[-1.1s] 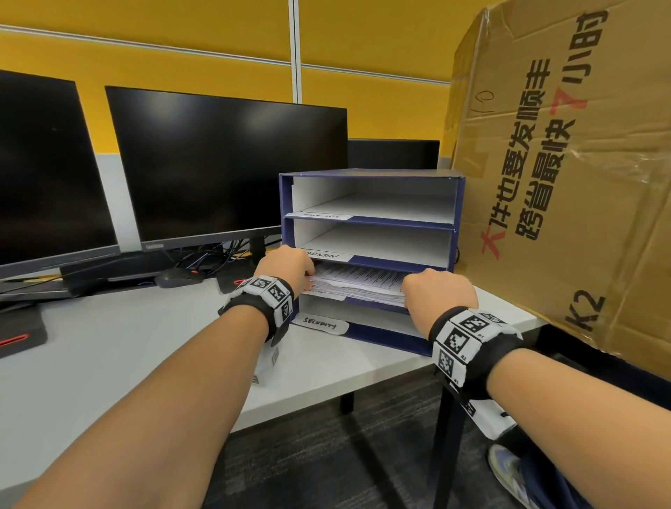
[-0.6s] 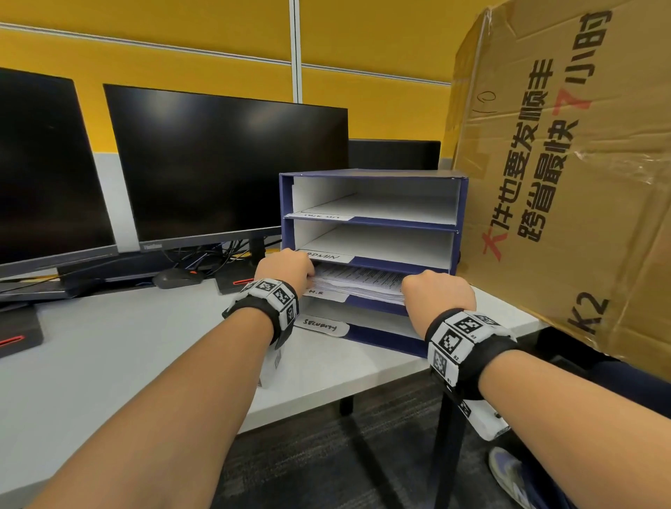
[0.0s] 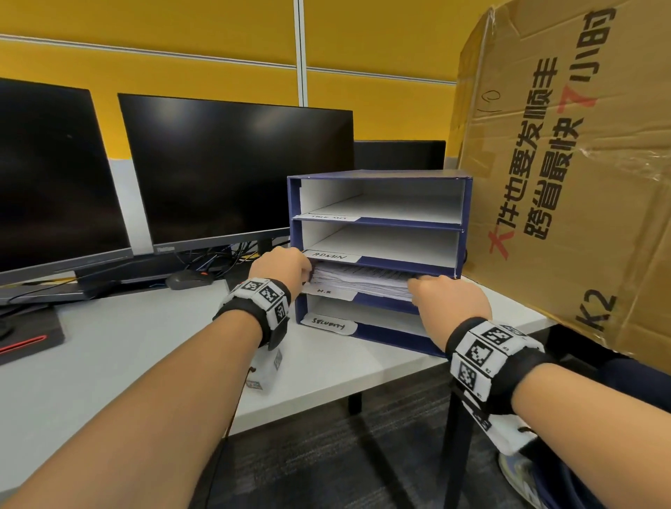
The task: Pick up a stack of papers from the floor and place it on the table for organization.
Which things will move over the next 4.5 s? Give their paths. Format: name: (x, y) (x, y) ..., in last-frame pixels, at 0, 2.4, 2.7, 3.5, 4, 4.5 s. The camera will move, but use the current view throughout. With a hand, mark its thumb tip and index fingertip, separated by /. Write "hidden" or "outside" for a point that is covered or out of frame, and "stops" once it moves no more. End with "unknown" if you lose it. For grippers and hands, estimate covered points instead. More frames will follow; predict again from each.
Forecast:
stack of white printed papers: (362, 281) (376, 283) (377, 283) (367, 283) stops
left hand: (298, 275)/(304, 278) (311, 294)/(317, 284) (313, 287)/(322, 281) (300, 300)/(319, 288) stops
right hand: (433, 298)/(419, 295) (413, 315)/(418, 282) (411, 324)/(424, 293) (414, 335)/(406, 319) (420, 339)/(407, 307) (420, 341)/(408, 312)

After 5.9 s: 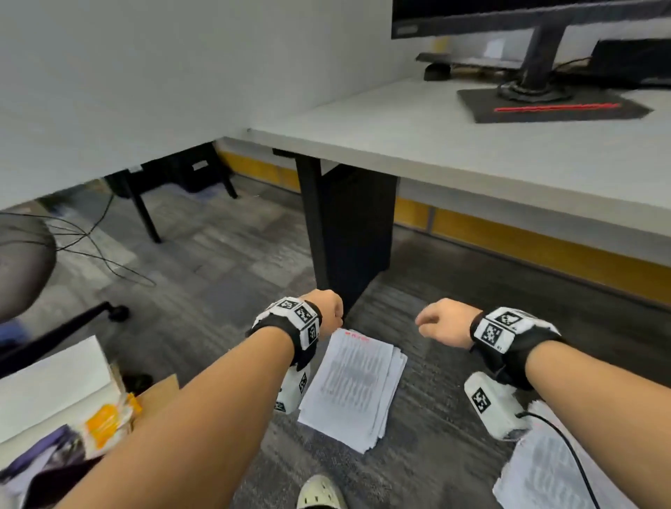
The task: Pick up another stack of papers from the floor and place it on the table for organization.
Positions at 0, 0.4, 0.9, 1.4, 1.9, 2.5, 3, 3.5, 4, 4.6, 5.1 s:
paper stack with red handwritten heading: (353, 387) (353, 387) (359, 382) (360, 386) (363, 388) (361, 386) (365, 376) (363, 334) (391, 268) outside outside
left hand: (339, 319)/(339, 323) (327, 350)/(325, 344) (332, 377)/(324, 374) (338, 387)/(318, 378) (342, 394)/(325, 379) (336, 392)/(322, 376) (349, 368)/(324, 364) (336, 337)/(327, 332) (334, 265)/(324, 239) outside outside
right hand: (419, 326)/(415, 326) (374, 354)/(378, 351) (364, 380)/(387, 380) (367, 381)/(389, 393) (373, 388)/(389, 392) (376, 392)/(387, 386) (390, 381)/(385, 373) (396, 347)/(399, 341) (455, 292)/(451, 268) outside outside

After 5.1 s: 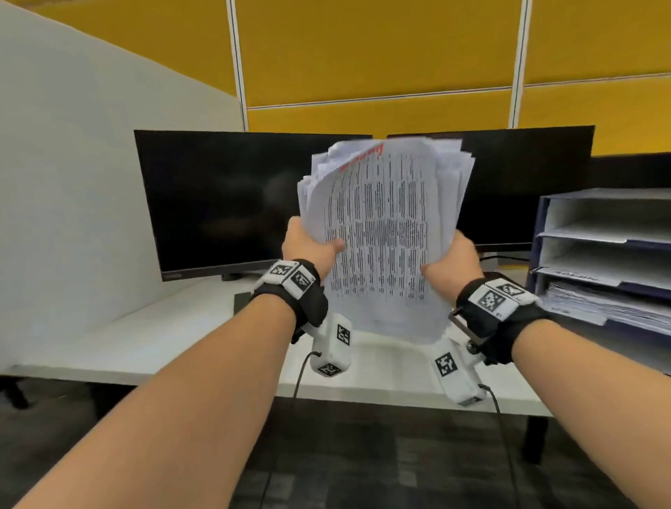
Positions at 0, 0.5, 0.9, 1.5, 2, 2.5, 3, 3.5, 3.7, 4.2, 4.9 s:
paper stack with red handwritten heading: (383, 239) (392, 254) (412, 272) (413, 270) (411, 276) (419, 283) (421, 270) (431, 246) (430, 268) (433, 273) (422, 273)
left hand: (341, 237)/(316, 226) (360, 230)/(337, 231) (356, 231)/(336, 235) (364, 213)/(362, 222) (360, 200)/(353, 214) (379, 187)/(370, 204) (383, 207)/(373, 219) (376, 182)/(372, 191) (386, 198)/(362, 197) (387, 185)/(387, 186) (366, 197)/(371, 215)
right hand: (421, 260)/(429, 237) (427, 254)/(432, 230) (462, 267)/(463, 248) (465, 250)/(458, 231) (456, 236)/(458, 213) (467, 222)/(474, 203) (457, 262)/(463, 240) (475, 240)/(478, 214) (475, 248)/(496, 208) (481, 220)/(494, 179) (470, 220)/(466, 203)

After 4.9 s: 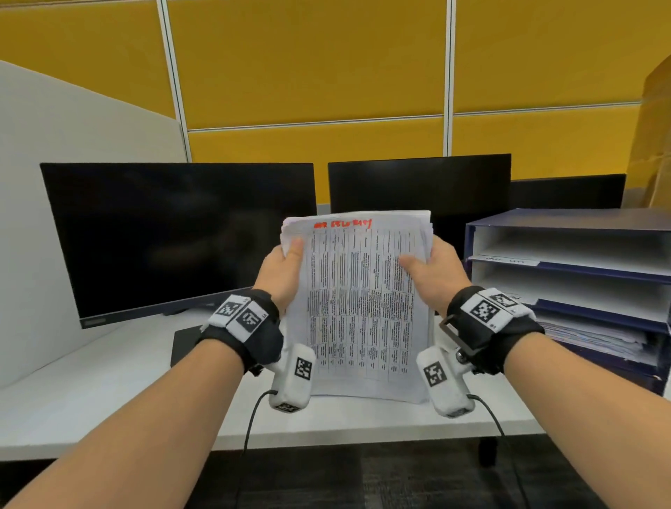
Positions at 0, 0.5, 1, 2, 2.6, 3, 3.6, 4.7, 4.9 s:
paper stack with red handwritten heading: (360, 305) (364, 299) (367, 306) (362, 294) (369, 306) (363, 303) (374, 304) (379, 313) (380, 313)
left hand: (300, 232)/(308, 248) (316, 282)/(310, 278) (320, 304)/(309, 303) (313, 331)/(306, 323) (327, 338)/(317, 323) (328, 320)/(316, 310) (333, 275)/(320, 279) (314, 256)/(314, 253) (314, 273)/(320, 270)
right hand: (401, 252)/(397, 234) (410, 282)/(415, 259) (414, 325)/(411, 300) (420, 338)/(422, 308) (413, 342)/(418, 321) (410, 338)/(404, 316) (404, 308)/(412, 279) (415, 312)/(418, 284) (415, 313)/(418, 283)

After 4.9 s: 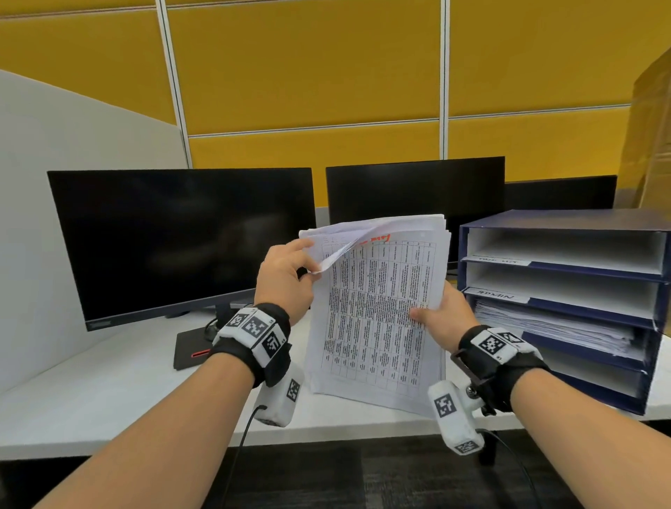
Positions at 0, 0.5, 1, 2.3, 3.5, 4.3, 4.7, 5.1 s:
paper stack with red handwritten heading: (376, 313) (377, 313) (376, 314) (374, 303) (399, 296) (378, 298) (385, 302) (386, 306)
left hand: (313, 274)/(318, 272) (320, 256)/(317, 245) (313, 255)/(309, 257) (325, 287)/(325, 282) (233, 277)/(237, 278) (324, 282)/(333, 277) (323, 260)/(316, 259) (317, 250)/(320, 248)
right hand: (410, 312)/(413, 284) (412, 312)/(413, 284) (409, 312)/(411, 283) (403, 289)/(406, 269) (450, 265)/(451, 251) (417, 274)/(421, 264) (425, 276)/(428, 269) (428, 278)/(433, 271)

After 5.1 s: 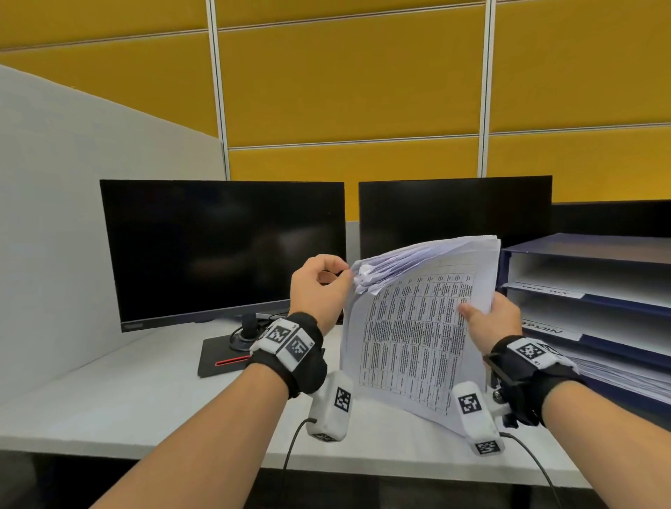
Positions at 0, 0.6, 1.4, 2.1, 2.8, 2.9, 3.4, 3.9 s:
paper stack with red handwritten heading: (416, 332) (417, 331) (418, 331) (415, 337) (412, 340) (412, 339) (405, 333) (401, 336)
left hand: (346, 268)/(349, 266) (366, 262)/(363, 258) (322, 246)/(327, 253) (320, 265)/(317, 266) (333, 296)/(329, 292) (335, 300)/(330, 299) (326, 280)/(325, 273) (285, 290)/(270, 292)
right hand: (463, 304)/(469, 296) (465, 304)/(470, 296) (464, 303)/(465, 291) (468, 309)/(470, 299) (468, 318)/(471, 309) (467, 318)/(470, 308) (455, 312)/(456, 299) (471, 320)/(474, 309)

